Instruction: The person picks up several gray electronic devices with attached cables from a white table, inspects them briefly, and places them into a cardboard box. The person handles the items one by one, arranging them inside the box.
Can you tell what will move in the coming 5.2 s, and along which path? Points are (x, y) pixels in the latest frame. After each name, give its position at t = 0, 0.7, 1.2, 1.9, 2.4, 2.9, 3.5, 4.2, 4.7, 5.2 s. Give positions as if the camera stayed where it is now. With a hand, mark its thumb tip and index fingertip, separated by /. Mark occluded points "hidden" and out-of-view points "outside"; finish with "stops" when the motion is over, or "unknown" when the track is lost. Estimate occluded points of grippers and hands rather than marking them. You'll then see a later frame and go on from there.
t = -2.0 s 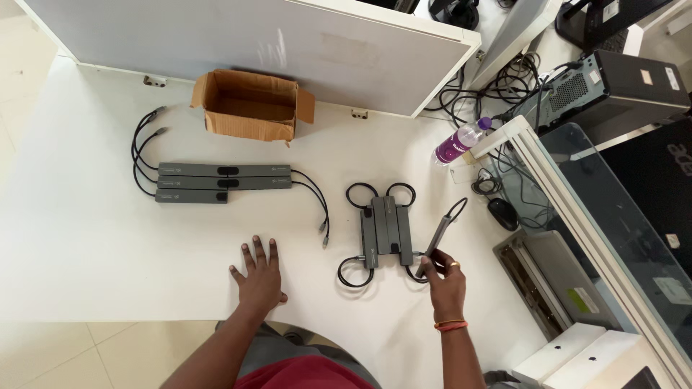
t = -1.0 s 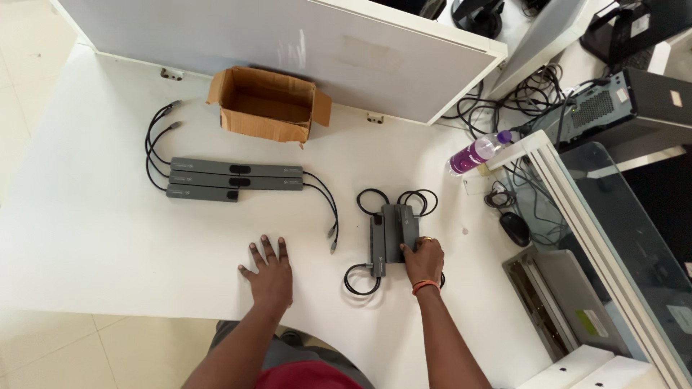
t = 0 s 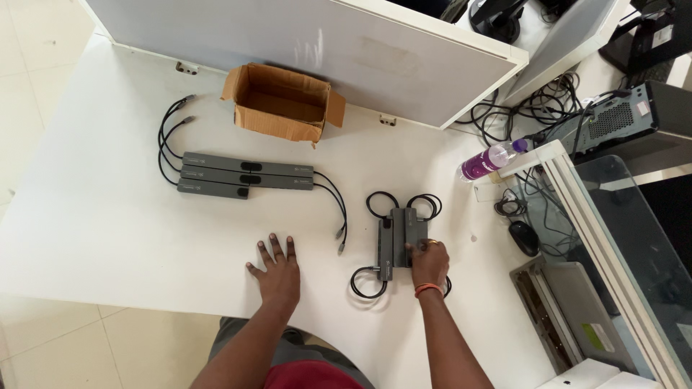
gray USB hub with black cable: (282, 183) (282, 183) (282, 183) (283, 192) (279, 223) (277, 233) (279, 265) (301, 286) stops
left hand: (284, 276)/(288, 237) (286, 292)/(289, 239) (286, 277)/(288, 238) (298, 232)/(287, 197) (288, 231)/(282, 222) (284, 238)/(276, 229) (294, 259)/(286, 238) (310, 263)/(307, 263) stops
right hand: (407, 245)/(422, 245) (392, 254)/(399, 249) (322, 289)/(324, 272) (319, 306)/(318, 276) (318, 306)/(316, 276) (355, 264)/(365, 248) (331, 280)/(330, 274) (337, 266)/(339, 263) stops

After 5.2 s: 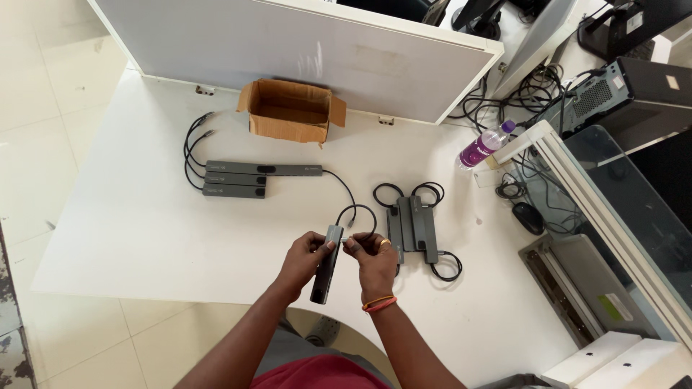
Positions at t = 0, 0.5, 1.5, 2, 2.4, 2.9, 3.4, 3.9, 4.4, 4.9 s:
gray USB hub with black cable: (327, 265) (330, 270) (342, 246) (362, 237) (381, 232) (413, 219) (411, 218) (408, 219) (408, 218) (421, 221)
left hand: (333, 243)/(330, 245) (333, 248)/(330, 253) (347, 228)/(332, 232) (356, 232)/(352, 231) (374, 234)/(366, 229) (321, 267)/(299, 223) (318, 273)/(299, 217) stops
right hand: (350, 240)/(353, 237) (347, 244)/(353, 241) (342, 272)/(347, 259) (361, 265)/(371, 252) (371, 256)/(385, 249) (407, 237)/(420, 235) (406, 233)/(418, 233) (402, 233)/(415, 233) (402, 234)/(416, 233) (436, 239)/(437, 230)

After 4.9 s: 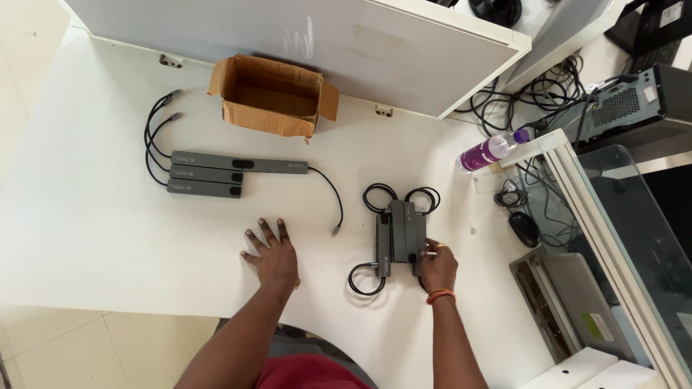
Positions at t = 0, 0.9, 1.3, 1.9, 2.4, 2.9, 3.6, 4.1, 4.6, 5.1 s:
gray USB hub with black cable: (276, 166) (276, 166) (276, 166) (276, 166) (276, 166) (276, 166) (285, 177) (291, 220) (283, 266) (300, 305)
right hand: (425, 252)/(427, 242) (402, 270)/(402, 239) (399, 266)/(401, 243) (398, 268)/(401, 243) (348, 270)/(350, 249) (350, 252)/(345, 233) (342, 242)/(334, 237) (370, 242)/(381, 222) (349, 286)/(350, 284) (346, 315)/(344, 307)

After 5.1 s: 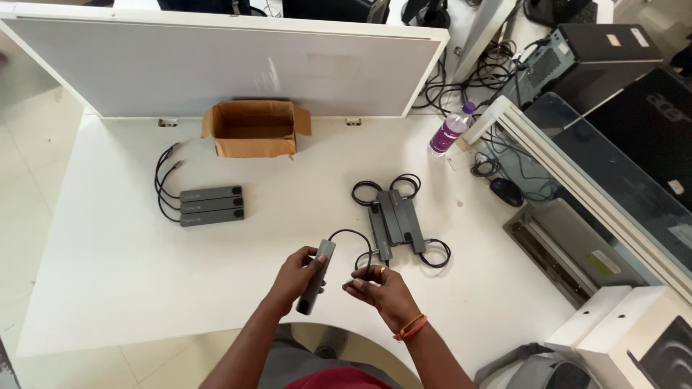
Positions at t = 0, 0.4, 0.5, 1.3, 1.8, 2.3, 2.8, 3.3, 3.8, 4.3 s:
gray USB hub with black cable: (316, 278) (330, 288) (332, 288) (330, 286) (330, 286) (328, 284) (328, 288) (328, 287) (331, 281) (341, 281)
left hand: (323, 256)/(323, 255) (333, 264)/(336, 266) (335, 265)/(337, 267) (333, 264)/(335, 262) (332, 263)/(336, 262) (332, 263)/(336, 262) (332, 266)/(336, 264) (334, 265)/(334, 261) (340, 276)/(341, 272) (352, 275)/(348, 276)
right hand: (358, 281)/(355, 276) (360, 264)/(358, 261) (358, 264)/(357, 261) (356, 261)/(355, 260) (353, 261)/(352, 260) (354, 261)/(354, 259) (354, 264)/(354, 263) (352, 266)/(351, 264) (363, 282)/(369, 261) (355, 311)/(365, 272)

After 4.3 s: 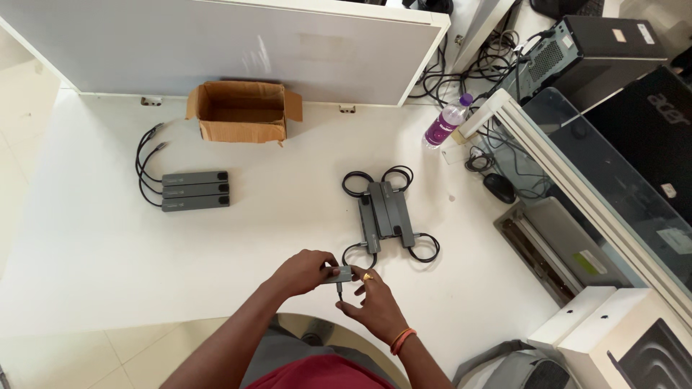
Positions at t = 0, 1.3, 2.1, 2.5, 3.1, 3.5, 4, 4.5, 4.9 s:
gray USB hub with black cable: (324, 276) (350, 251) (418, 226) (409, 216) stops
left hand: (336, 269)/(332, 270) (349, 240)/(335, 243) (290, 279)/(274, 235) (292, 280)/(276, 234) (292, 279)/(275, 234) (292, 279)/(275, 234) (291, 279)/(274, 234) (285, 267)/(274, 235) (235, 231)/(219, 206)
right hand: (337, 307)/(349, 266) (386, 277)/(378, 271) (431, 254)/(429, 252) (425, 243)/(422, 242) (420, 248)/(429, 249) (421, 254)/(426, 252) (435, 263)/(445, 260) (364, 256)/(363, 248) (302, 267)/(304, 249)

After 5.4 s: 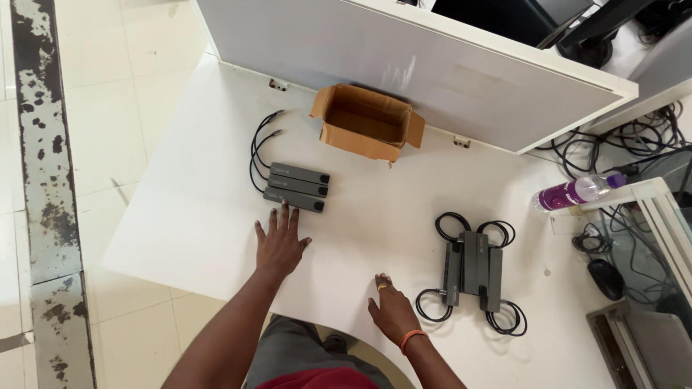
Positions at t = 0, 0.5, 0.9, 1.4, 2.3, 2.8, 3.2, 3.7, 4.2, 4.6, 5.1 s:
gray USB hub with black cable: (301, 174) (301, 174) (300, 169) (321, 169) (370, 226) (378, 282) (372, 289) (373, 298) (397, 299) (394, 300) (412, 291)
left hand: (309, 240)/(294, 207) (311, 226)/(293, 198) (326, 195)/(304, 171) (344, 200)/(324, 172) (377, 269)/(372, 233) (369, 302)/(378, 283) (344, 266)/(344, 253) (329, 242)/(329, 225) (322, 262)/(332, 233) (343, 268)/(351, 245) (385, 298)/(377, 299)
right hand: (373, 301)/(380, 276) (372, 302)/(380, 276) (371, 299)/(380, 275) (369, 297)/(380, 275) (374, 297)/(379, 276) (390, 299)/(401, 281) (399, 300)/(393, 281) (400, 304)/(393, 289) (420, 292)/(421, 286) (388, 295)/(388, 293) (417, 285)/(405, 276)

